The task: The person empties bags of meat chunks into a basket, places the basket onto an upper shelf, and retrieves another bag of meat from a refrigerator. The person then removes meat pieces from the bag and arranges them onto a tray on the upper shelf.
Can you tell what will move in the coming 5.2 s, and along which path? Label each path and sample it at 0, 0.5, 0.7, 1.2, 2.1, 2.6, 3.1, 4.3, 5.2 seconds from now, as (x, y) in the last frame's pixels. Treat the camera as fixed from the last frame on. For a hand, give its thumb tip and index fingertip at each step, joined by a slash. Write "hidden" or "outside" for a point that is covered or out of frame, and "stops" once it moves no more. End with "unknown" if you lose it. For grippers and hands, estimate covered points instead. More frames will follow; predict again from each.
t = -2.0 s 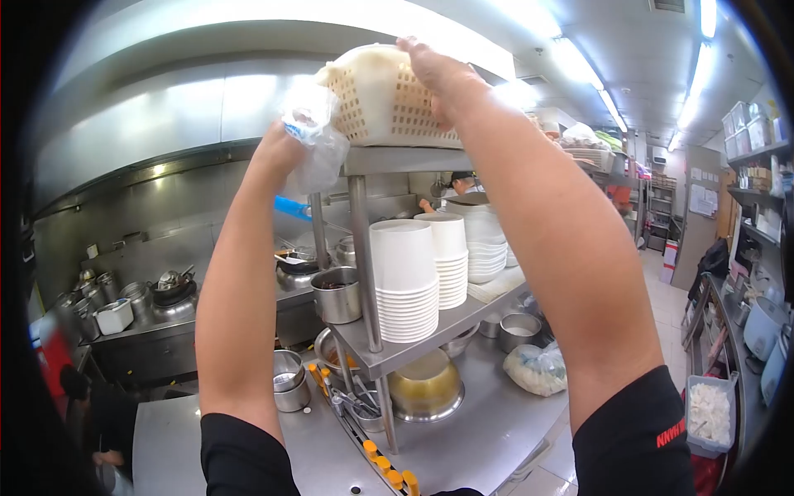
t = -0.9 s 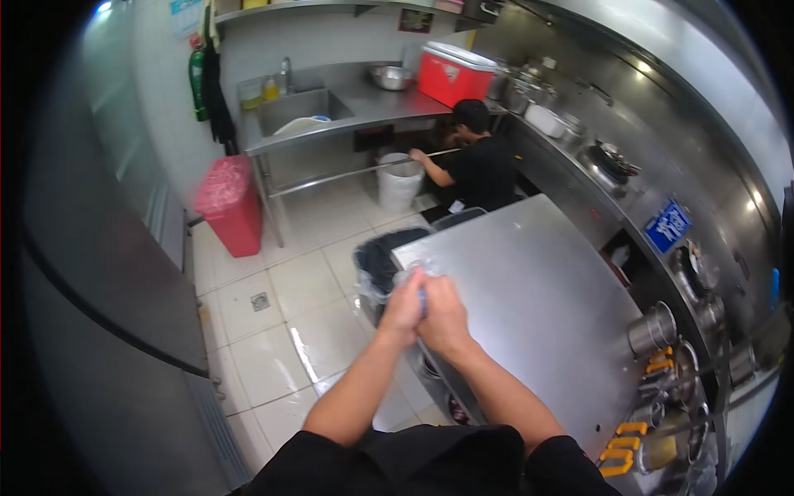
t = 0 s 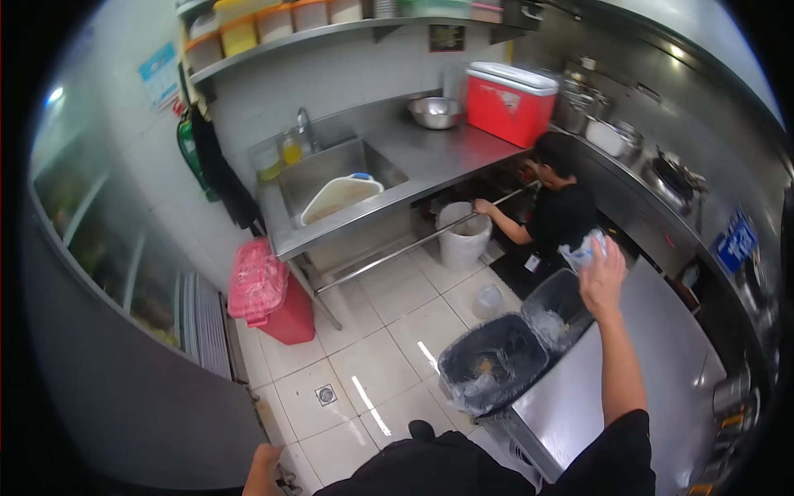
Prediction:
left hand: (284, 445)/(276, 448) (260, 434)/(264, 442) (202, 375)/(201, 380) (86, 283)/(80, 287) (159, 403)/(147, 424) outside outside unknown
right hand: (584, 276)/(597, 244) (302, 342)/(313, 330) (253, 292)/(266, 287) (236, 241)/(240, 243) (197, 333)/(196, 338) (221, 394)/(219, 402) (203, 396)/(198, 397) unknown

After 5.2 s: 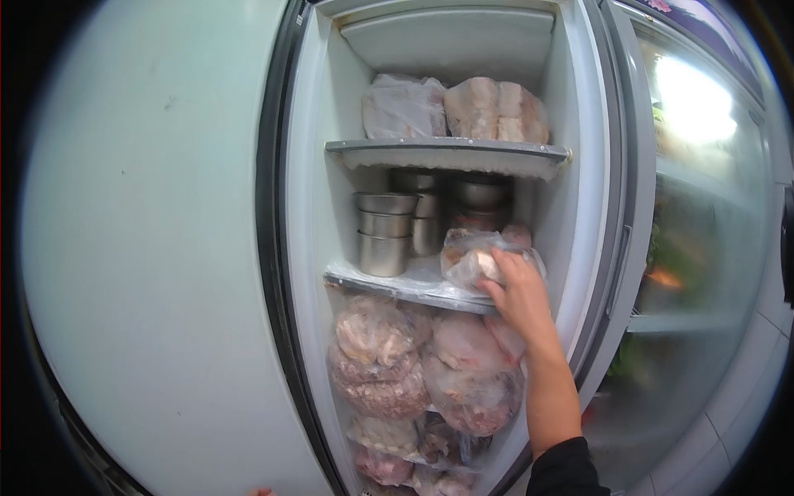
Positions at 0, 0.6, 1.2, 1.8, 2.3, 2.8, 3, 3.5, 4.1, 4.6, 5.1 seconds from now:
solid grey refrigerator door: (149, 248) (149, 248) (149, 248) (149, 248) (149, 248) (149, 248) (163, 422) (86, 431) hidden hidden hidden
clear plastic bag of pork slabs: (486, 262) (474, 268) (478, 264) (384, 385) hidden hidden hidden hidden hidden hidden hidden
left hand: (277, 490)/(273, 485) (429, 480)/(427, 464) outside/(342, 490) (293, 481)/(302, 441) unknown
right hand: (484, 281)/(495, 247) (487, 253)/(504, 251) (485, 240)/(489, 234) (401, 427)/(416, 417) unknown

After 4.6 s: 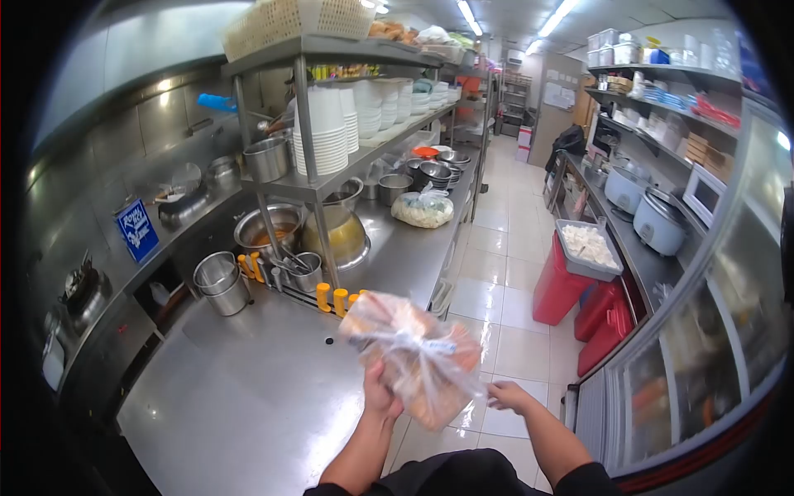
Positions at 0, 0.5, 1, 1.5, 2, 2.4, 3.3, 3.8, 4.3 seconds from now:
clear plastic bag of pork slabs: (413, 353) (424, 264) (413, 242) (415, 233) (414, 233) (414, 235) (422, 226) (417, 233) (428, 216)
left hand: (377, 361)/(398, 340) (405, 254)/(412, 248) (409, 233)/(391, 237) (410, 222)/(403, 227) (427, 232)/(414, 232) (416, 227)/(409, 230) (407, 221)/(401, 219) (414, 211)/(404, 214) (425, 204)/(419, 203)
right hand: (486, 384)/(487, 391) (578, 347)/(575, 356) (503, 237)/(502, 239) (460, 208)/(452, 208) (425, 224)/(421, 225) (435, 185)/(431, 191) (420, 205)/(414, 201) (411, 220)/(411, 220) (438, 202)/(427, 203)

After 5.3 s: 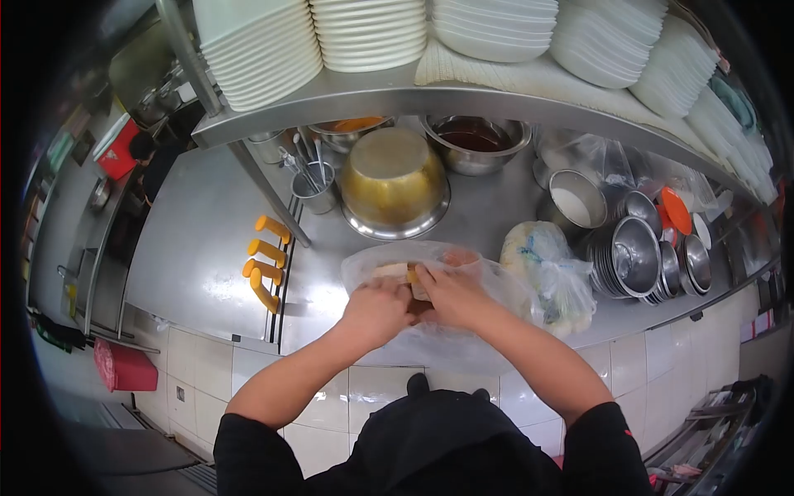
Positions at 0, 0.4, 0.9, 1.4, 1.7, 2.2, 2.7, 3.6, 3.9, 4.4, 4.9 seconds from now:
pork belly slab: (424, 278) (418, 261) (545, 214) hidden hidden hidden hidden hidden hidden hidden hidden
pork belly slab: hidden (388, 301) (376, 295) (285, 248) (364, 280) (711, 118) hidden hidden hidden hidden hidden
left hand: (404, 318)/(397, 295) (381, 326)/(377, 292) (385, 328)/(384, 291) (304, 304)/(267, 286) (442, 325)/(393, 315) unknown
right hand: (431, 308)/(429, 282) (429, 278)/(426, 260) (572, 229)/(546, 194) unknown

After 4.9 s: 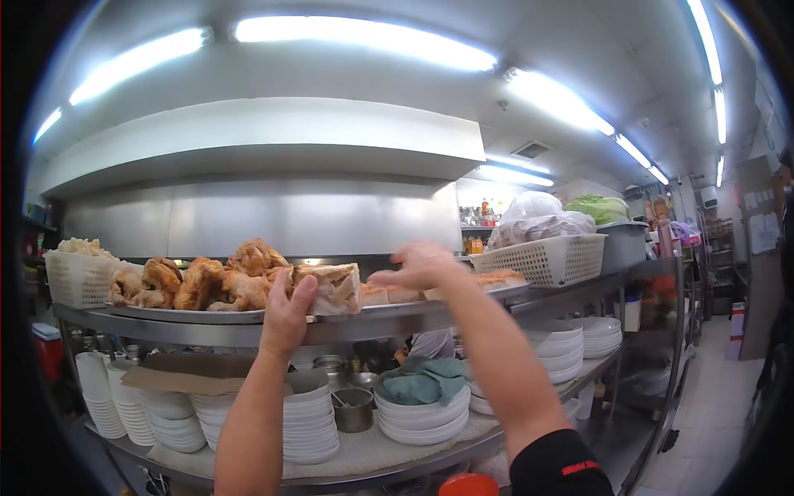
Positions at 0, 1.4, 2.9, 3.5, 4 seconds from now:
metal tray of pork slabs: (428, 303) (427, 306) (409, 306) (383, 305) (395, 305)
left hand: (309, 276)/(309, 274) (342, 292)/(325, 261) (352, 275)/(337, 272) (368, 321)/(356, 307) (365, 324)/(355, 307)
right hand: (377, 283)/(403, 262) (342, 303)/(362, 288) (364, 309)/(362, 293) (349, 308)/(340, 299) (383, 303)/(392, 295)

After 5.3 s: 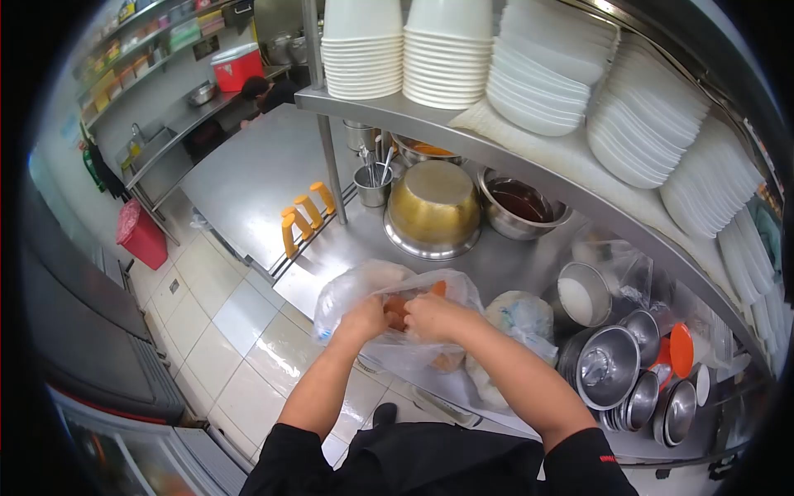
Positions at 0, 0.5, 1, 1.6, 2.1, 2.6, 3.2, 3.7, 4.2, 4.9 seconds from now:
pork belly slab: (392, 310) (390, 279) (359, 285) (300, 262) hidden hidden hidden hidden hidden hidden
pork belly slab: (407, 312) (394, 305) (394, 314) (706, 300) hidden hidden hidden hidden hidden hidden
left hand: (393, 315)/(389, 296) (383, 285)/(392, 267) (343, 278)/(371, 267) (280, 280)/(295, 250) unknown
right hand: (410, 326)/(409, 315) (392, 323)/(409, 292) (385, 338)/(400, 295) (662, 355)/(730, 236) unknown

